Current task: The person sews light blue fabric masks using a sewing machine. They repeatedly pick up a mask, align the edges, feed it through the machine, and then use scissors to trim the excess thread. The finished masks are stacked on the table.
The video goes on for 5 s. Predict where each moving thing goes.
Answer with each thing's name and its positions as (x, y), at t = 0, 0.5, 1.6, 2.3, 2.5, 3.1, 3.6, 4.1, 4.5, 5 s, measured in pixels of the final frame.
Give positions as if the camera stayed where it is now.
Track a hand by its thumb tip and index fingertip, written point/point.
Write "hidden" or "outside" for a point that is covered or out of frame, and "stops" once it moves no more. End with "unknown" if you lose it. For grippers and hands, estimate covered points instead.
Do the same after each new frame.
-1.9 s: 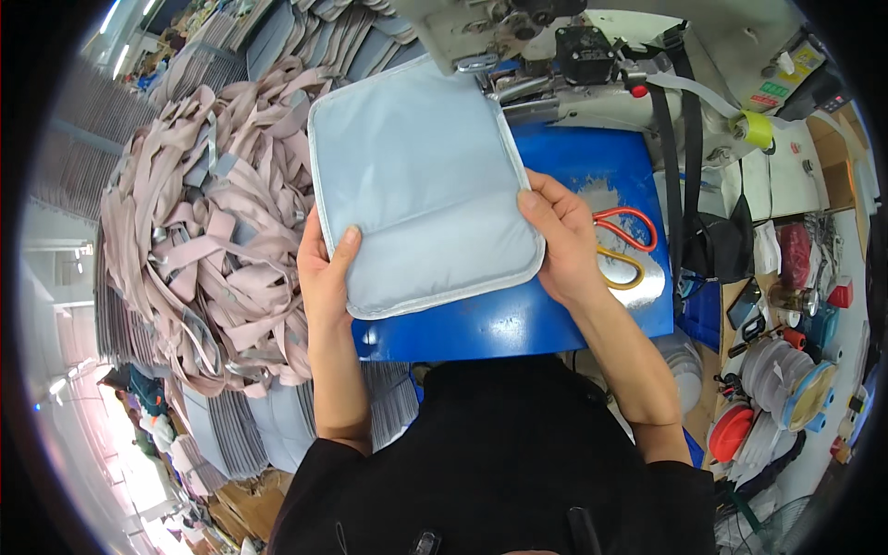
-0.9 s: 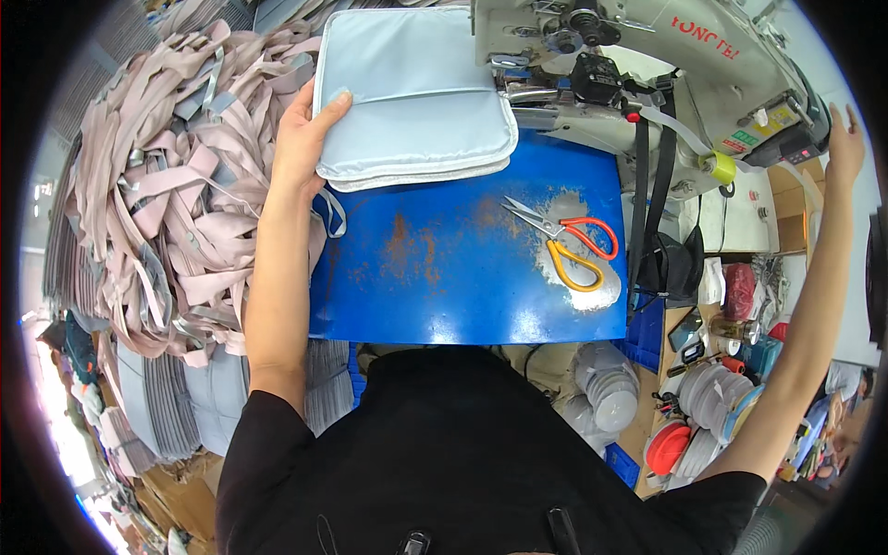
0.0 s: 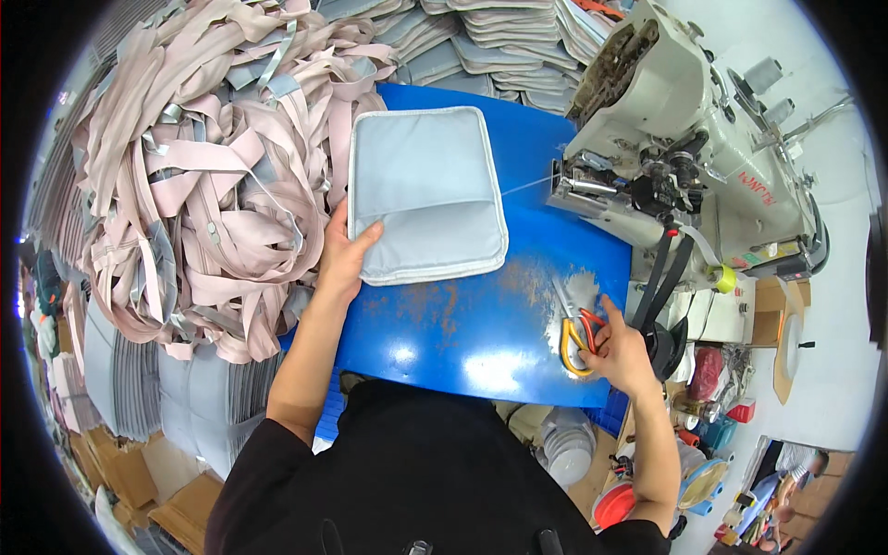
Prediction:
light blue padded fabric pouch: (425, 194) (427, 194) outside hidden hidden hidden hidden hidden hidden hidden
scissors with red and yellow handles: (576, 323) (535, 247) (537, 305) (547, 288) (547, 287) (542, 290) (557, 296) stops
pink zipper loop: hidden hidden hidden hidden hidden hidden (507, 310) (446, 261) (441, 251) (435, 260)
left hand: (384, 225)/(369, 192) (383, 218)/(370, 186) outside unknown
right hand: (586, 356)/(602, 307) (517, 271)/(542, 235) (534, 317)/(549, 287) (551, 315)/(565, 286) (553, 312)/(565, 286) (554, 310)/(564, 285) (413, 402)/(416, 317) (489, 284)/(504, 220) (513, 296)/(515, 256) (503, 299)/(507, 259)

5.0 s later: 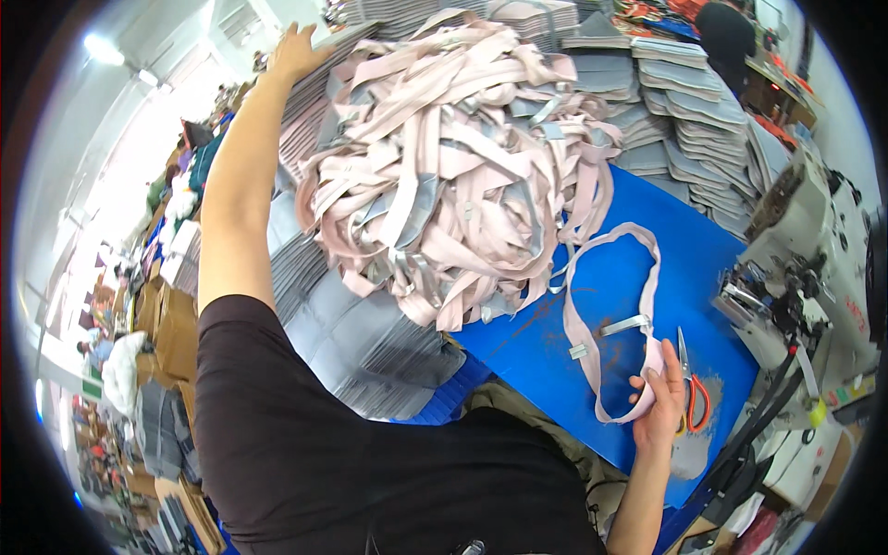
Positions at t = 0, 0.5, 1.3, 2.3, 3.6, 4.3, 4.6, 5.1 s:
pink zipper loop: (613, 322) (623, 321) (643, 351) (641, 354) hidden hidden hidden hidden
blue mesh-pocket panel with pink back: (333, 49) outside (604, 381) (597, 372) (640, 327) (657, 307) (665, 291) (663, 286)
left hand: (326, 47)/(309, 27) (350, 33)/(386, 10) (632, 361)/(635, 334) (627, 311)/(626, 295) (701, 266)/(700, 253) (727, 242)/(738, 237) (743, 245)/(756, 243) (706, 257)/(720, 229)
right hand: (652, 372)/(666, 342) (655, 373)/(658, 347) (632, 379)/(634, 377) (629, 392)/(632, 379) (680, 347)/(671, 339) (719, 313)/(706, 308) (726, 303)/(713, 297) (726, 297)/(712, 298)

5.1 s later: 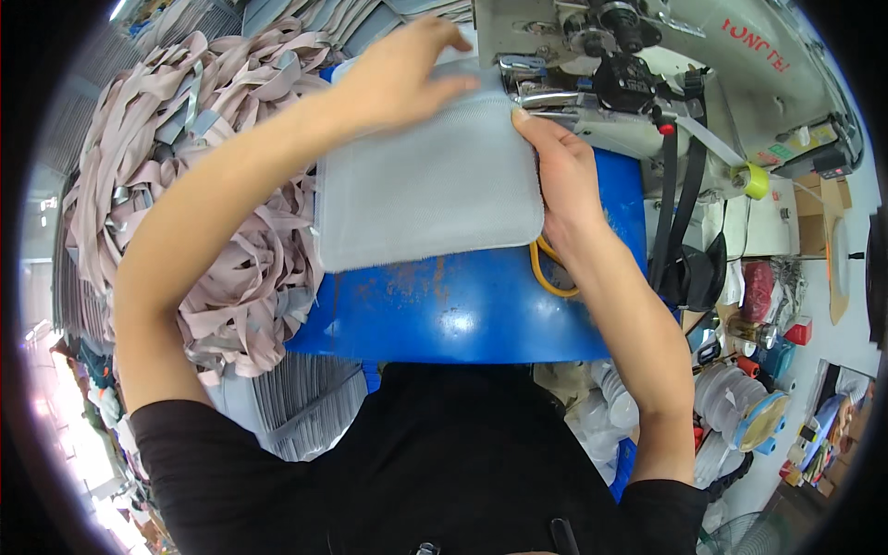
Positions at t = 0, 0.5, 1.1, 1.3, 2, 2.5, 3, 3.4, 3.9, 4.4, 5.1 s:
pink zipper loop: hidden (518, 242) (465, 181) (465, 184) (520, 159) (509, 210) (520, 273) (495, 232) (477, 169) (498, 175) (528, 186)
blue mesh-pocket panel with pink back: (423, 160) (433, 140) (409, 50) (402, 49) (463, 174) (438, 162) (424, 175) (412, 118) (410, 57) (405, 167) (449, 218)
left hand: (463, 86)/(461, 43) (394, 224)/(491, 197) (402, 102)/(482, 100) (411, 96)/(484, 91) (497, 224)/(510, 148) (375, 235)/(471, 193) (414, 249)/(498, 220) (397, 182)/(497, 163) (408, 98)/(480, 91) (485, 167)/(502, 133) (426, 317)/(498, 281)
right hand: (520, 115)/(503, 125) (522, 195)/(508, 175) (503, 136)/(493, 126) (505, 130)/(492, 122) (519, 169)/(502, 147) (519, 240)/(527, 194) (522, 245)/(504, 216) (512, 183)/(493, 165) (505, 130)/(490, 124) (507, 130)/(492, 119) (520, 204)/(502, 180)

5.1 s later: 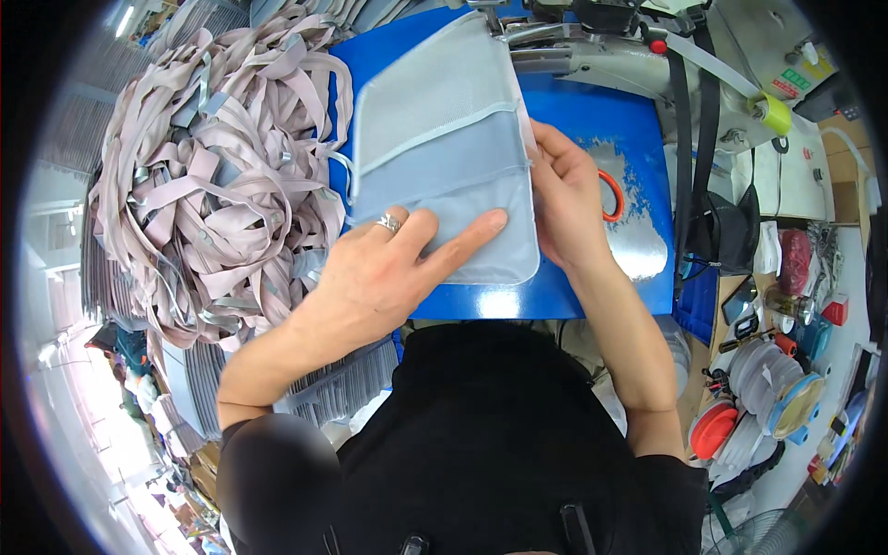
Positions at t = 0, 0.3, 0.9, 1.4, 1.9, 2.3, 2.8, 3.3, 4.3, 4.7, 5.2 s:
pink zipper loop: (527, 125) (491, 219) (459, 136) (496, 161) (510, 153) (495, 140) (525, 134) (518, 96) (462, 100) (479, 100) (497, 74)
blue mesh-pocket panel with pink back: (444, 160) (430, 113) (437, 37) (399, 78) (430, 113) (441, 98) (434, 113) (421, 88) (407, 80) (391, 105) (412, 121)
left hand: (426, 262)/(497, 219) (414, 205)/(505, 160) (406, 65)/(481, 50) (449, 81)/(486, 53) (471, 185)/(503, 106) (434, 151)/(451, 110) (478, 189)/(516, 159) (490, 144)/(523, 111) (420, 77)/(483, 51) (434, 66)/(475, 51) (461, 75)/(482, 47)
right hand: (519, 143)/(501, 122) (525, 144)/(508, 123) (505, 79)/(494, 64) (504, 77)/(495, 64) (517, 175)/(508, 135) (483, 153)/(514, 153) (522, 172)/(520, 148) (509, 121)/(498, 106) (481, 71)/(500, 62) (503, 82)/(497, 78) (499, 66)/(499, 68)

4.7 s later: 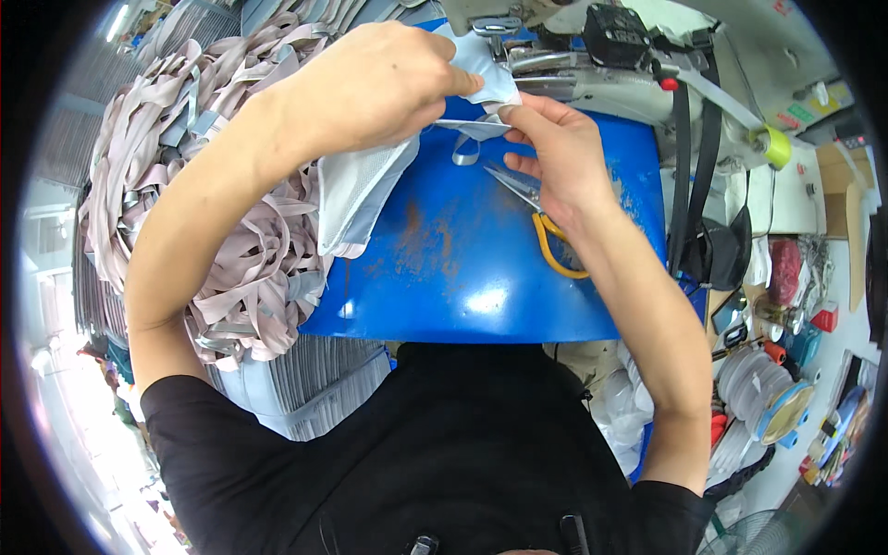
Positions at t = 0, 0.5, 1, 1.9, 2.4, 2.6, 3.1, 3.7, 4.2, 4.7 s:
pink zipper loop: (479, 126) (497, 101) hidden hidden hidden hidden hidden hidden hidden hidden
blue mesh-pocket panel with pink back: (388, 132) (409, 149) (429, 167) (458, 194) (445, 168) (430, 160) (421, 158) (412, 137) (397, 81) (408, 102)
left hand: (434, 93)/(477, 77) (462, 101)/(484, 71) (494, 111)/(492, 92) (480, 144)/(514, 106) (373, 144)/(349, 103) (352, 155)/(337, 117) (332, 145)/(316, 105) (326, 112)/(309, 77) (319, 67)/(321, 54) (358, 129)/(350, 113)
right hand: (504, 109)/(498, 102) (501, 90)/(499, 91) (507, 91)/(496, 93) (526, 135)/(498, 115) (515, 89)/(487, 90) (587, 88)/(553, 89) (600, 88)/(575, 98) (518, 107)/(492, 87) (764, 86)/(767, 59) unknown

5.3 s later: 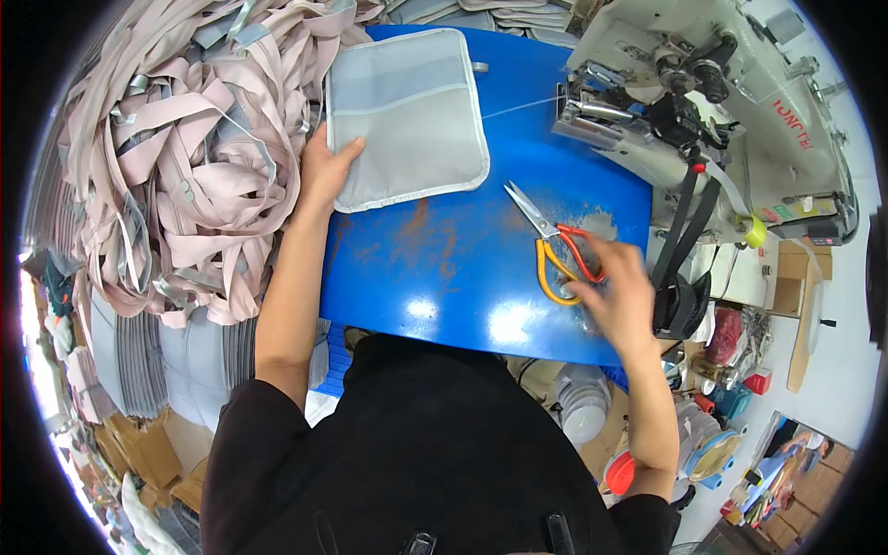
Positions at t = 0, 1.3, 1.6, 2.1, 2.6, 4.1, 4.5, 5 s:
scissors with red and yellow handles: (555, 243) (594, 246) stops
pink zipper loop: hidden (442, 261) (444, 254) (433, 261) (433, 261) (433, 261) (436, 180) (455, 216)
blue mesh-pocket panel with pink back: (405, 122) (442, 261) (444, 254) (433, 261) (433, 261) (433, 261) (436, 182) (452, 219)
plain light blue fabric panel: hidden hidden hidden hidden (108, 357) (434, 329) (430, 268) (444, 298)
left hand: (362, 142)/(351, 123) (454, 258)/(439, 238) (460, 250)/(452, 180) (374, 343)/(375, 324) (120, 340)/(106, 339) (361, 234)/(358, 248) (369, 172)/(362, 169) (372, 226)/(367, 221)
right hand: (601, 277)/(616, 231) (505, 197)/(519, 176) (496, 180)/(514, 182) (485, 278)/(473, 263) outside (470, 264)/(485, 272) (464, 199)/(471, 192) (511, 259)/(517, 247)

